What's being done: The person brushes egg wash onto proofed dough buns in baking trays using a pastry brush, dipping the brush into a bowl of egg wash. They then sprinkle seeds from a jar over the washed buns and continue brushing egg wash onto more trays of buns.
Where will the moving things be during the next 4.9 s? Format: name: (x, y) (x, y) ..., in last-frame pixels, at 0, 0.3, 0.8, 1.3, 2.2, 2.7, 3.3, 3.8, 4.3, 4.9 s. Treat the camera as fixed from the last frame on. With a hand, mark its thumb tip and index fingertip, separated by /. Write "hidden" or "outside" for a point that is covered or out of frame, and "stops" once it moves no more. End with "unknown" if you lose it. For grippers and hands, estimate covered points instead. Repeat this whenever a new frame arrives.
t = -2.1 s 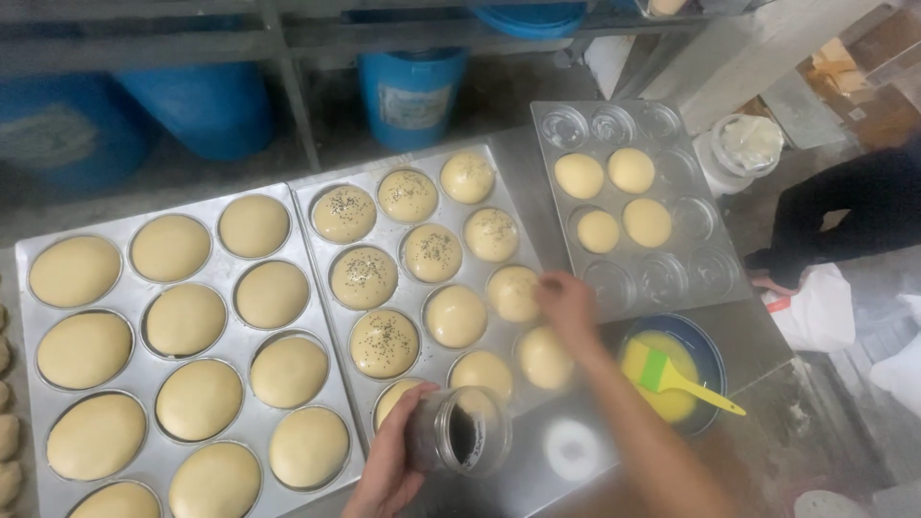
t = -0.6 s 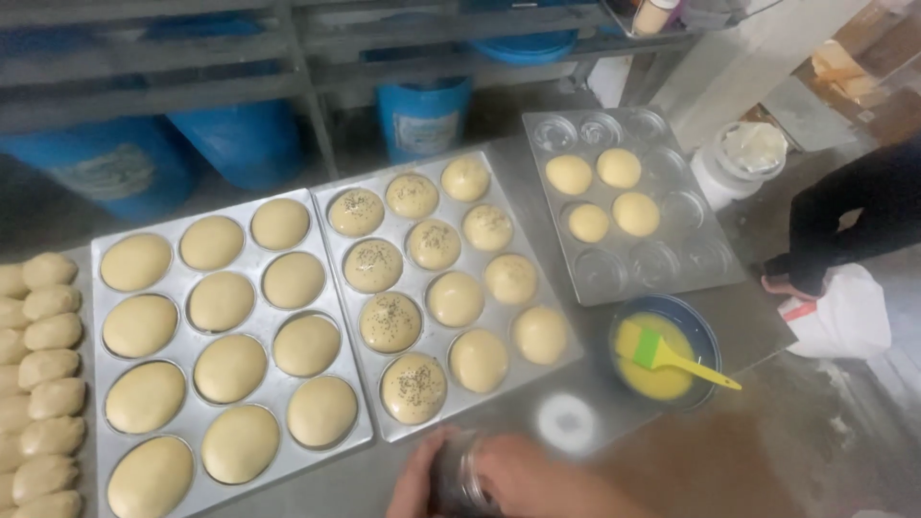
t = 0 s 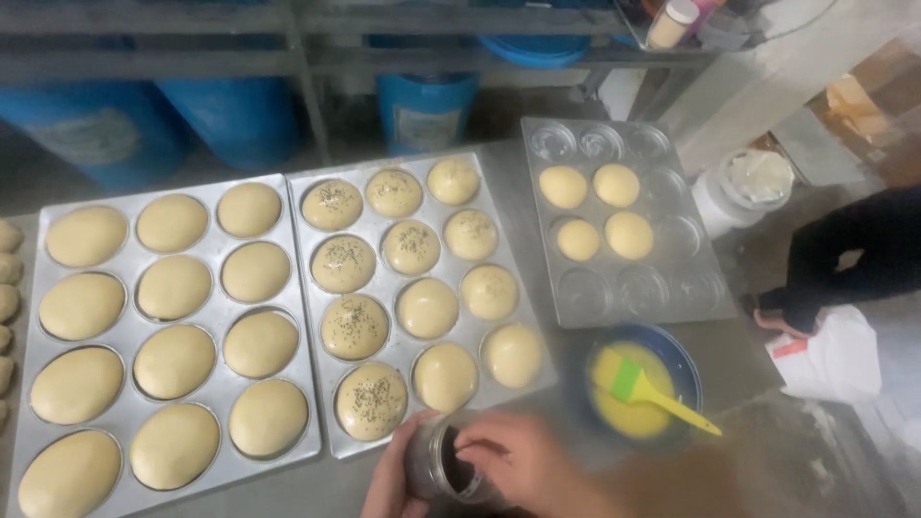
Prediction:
clear jar of black seeds: (448, 459) (447, 444) (426, 457) (425, 456) (423, 457) (420, 461) (425, 470) (419, 474) (422, 472) (435, 476)
left hand: (409, 417)/(434, 411) (399, 412)/(424, 407) (377, 427)/(403, 418) (375, 422)/(400, 412) (373, 425)/(399, 414) (368, 428)/(396, 417) (376, 436)/(401, 425) (370, 442)/(394, 431) (371, 441)/(395, 430) (403, 435)/(426, 425)
right hand: (468, 447)/(463, 437) (476, 327)/(473, 324) (446, 283)/(450, 278) (448, 284)/(451, 280) (422, 301)/(422, 289) (441, 277)/(448, 267) (445, 292)/(450, 282) (457, 355)/(455, 338) (465, 345)/(461, 327) (454, 501)/(445, 493)

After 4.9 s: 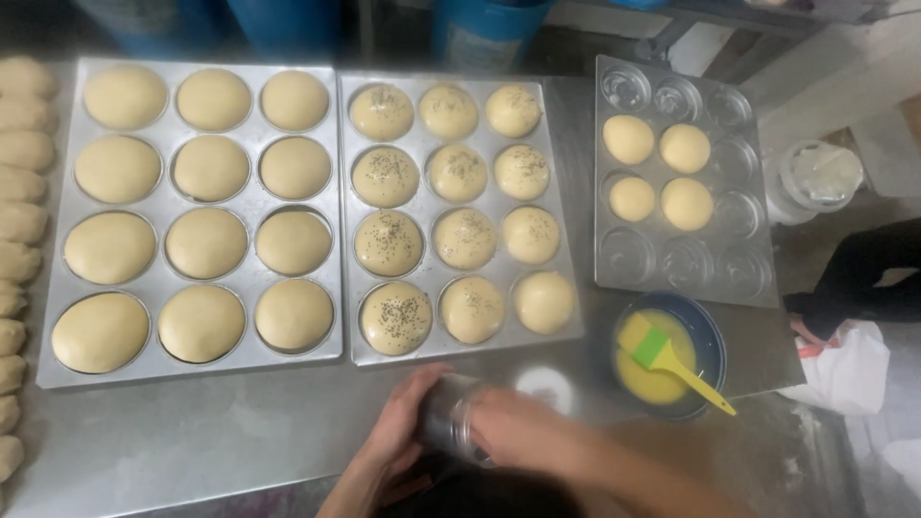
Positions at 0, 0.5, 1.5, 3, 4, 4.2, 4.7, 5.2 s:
clear jar of black seeds: (450, 416) (465, 422) (447, 409) (450, 416) (457, 403) (468, 392) (472, 410) (469, 407)
left hand: (426, 371)/(447, 366) (444, 377)/(463, 372) (405, 371)/(427, 372) (411, 375)/(433, 376) (437, 367)/(457, 365) (429, 354)/(450, 356) (434, 368)/(455, 373) (430, 364)/(451, 372)
right hand: (469, 441)/(460, 432) (484, 450)/(478, 446) (503, 298)/(503, 294) (491, 307)/(492, 295) (473, 414)/(468, 407) (518, 370)/(516, 359) (570, 304)/(573, 295) (582, 316)/(586, 306)

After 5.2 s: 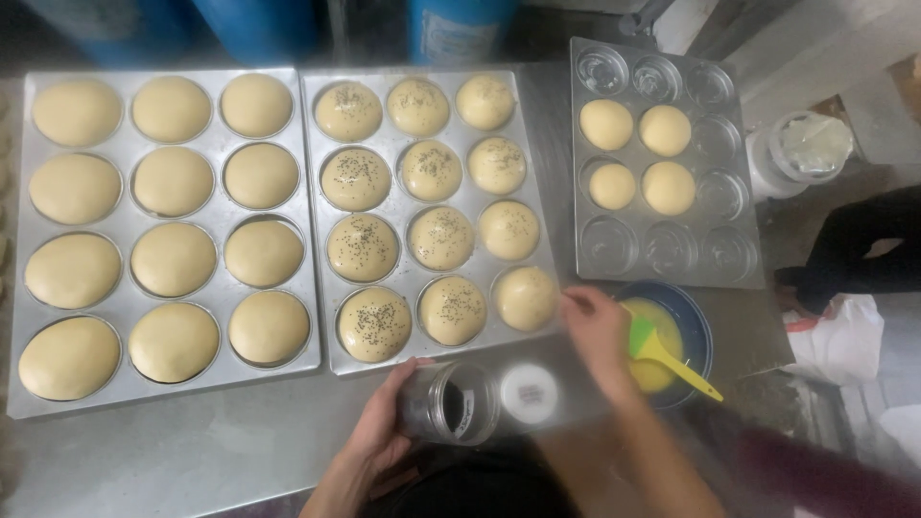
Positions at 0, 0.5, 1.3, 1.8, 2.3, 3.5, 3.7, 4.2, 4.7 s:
clear jar of black seeds: (449, 403) (447, 402) (448, 418) (449, 432) (440, 438) (458, 406) stops
yellow and green pastry brush: (658, 351) (658, 351) (658, 351) (658, 351) (658, 351) (664, 333) (676, 335) (681, 353) (674, 357)
left hand: (410, 360)/(433, 365) (408, 363)/(431, 366) (412, 370)/(436, 371) (415, 380)/(438, 380) (408, 388)/(425, 396) (522, 428)/(521, 400) (500, 445)/(500, 421) (462, 431)/(464, 405) (621, 368)/(606, 353)
right hand: (566, 299)/(570, 289) (544, 297)/(548, 287) (552, 306)/(557, 295) (553, 321)/(554, 303) (480, 433)/(470, 408) (729, 363)/(729, 366) (704, 348)/(699, 351) (714, 364)/(708, 367) (709, 359)/(694, 359)

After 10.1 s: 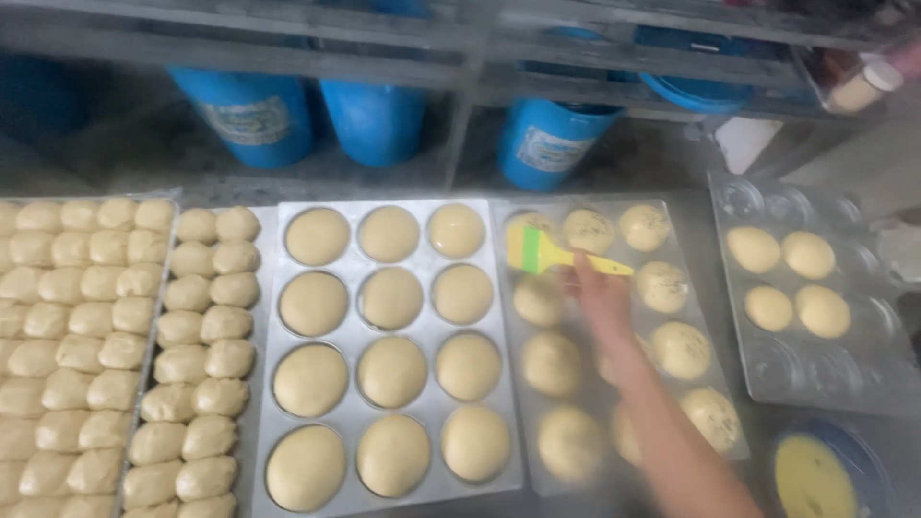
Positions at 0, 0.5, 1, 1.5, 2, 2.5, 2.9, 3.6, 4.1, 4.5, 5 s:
yellow and green pastry brush: (558, 256) (903, 428) outside (814, 461) (569, 381) (466, 354) (506, 293) (459, 328) (487, 318) (469, 307) (452, 334)
dark blue bowl of egg wash: (826, 475) (826, 475) (813, 470) (784, 441) (537, 407) (348, 344) (289, 318) (274, 342) (292, 348) (310, 346) (314, 350)
right hand: (582, 256)/(570, 262) outside outside (886, 476)/(861, 470) (606, 379)/(582, 392) (504, 358)/(496, 356) (544, 308)/(534, 306) (485, 358)/(457, 333) (486, 352)/(486, 321) (488, 322)/(483, 312) (486, 331)/(474, 334)

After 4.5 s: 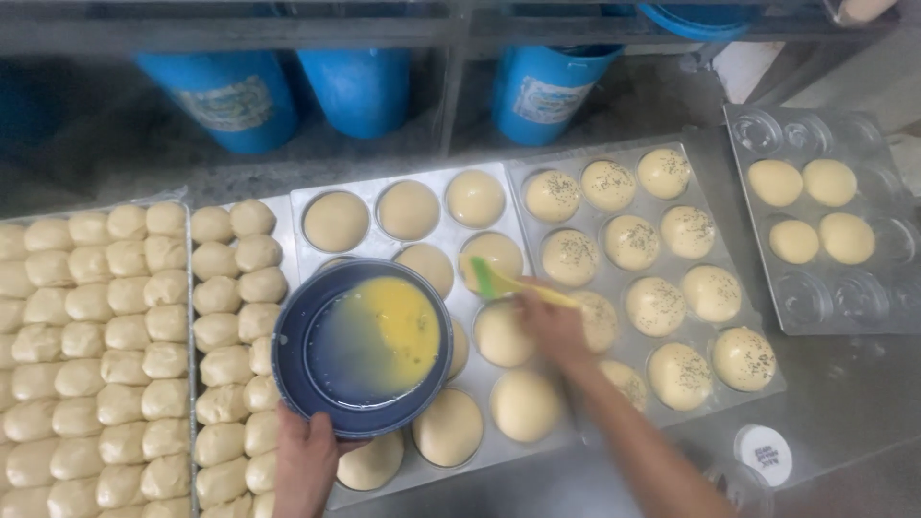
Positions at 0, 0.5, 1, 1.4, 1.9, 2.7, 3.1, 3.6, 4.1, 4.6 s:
yellow and green pastry brush: (507, 285) (498, 316) (503, 297) (496, 291) (422, 308) (437, 325) (499, 294) (481, 306) (476, 220) (416, 218)
dark blue bowl of egg wash: (363, 348) (370, 351) (315, 361) (274, 379) (270, 381) (292, 381) (307, 367) (306, 342) (287, 346) (288, 349)
left hand: (323, 416)/(313, 383) (331, 415)/(321, 385) (291, 434)/(275, 400) (254, 456)/(239, 420) (251, 459)/(236, 429) (267, 457)/(258, 420) (280, 437)/(270, 409) (288, 417)/(273, 390) (269, 417)/(237, 384) (266, 424)/(238, 389)
right hand: (529, 299)/(521, 289) (534, 309)/(520, 313) (538, 306)/(519, 304) (528, 289)/(516, 287) (449, 338)/(428, 328) (461, 341)/(456, 326) (532, 295)/(520, 293) (524, 301)/(508, 298) (510, 220)/(499, 221) (442, 235)/(412, 221)

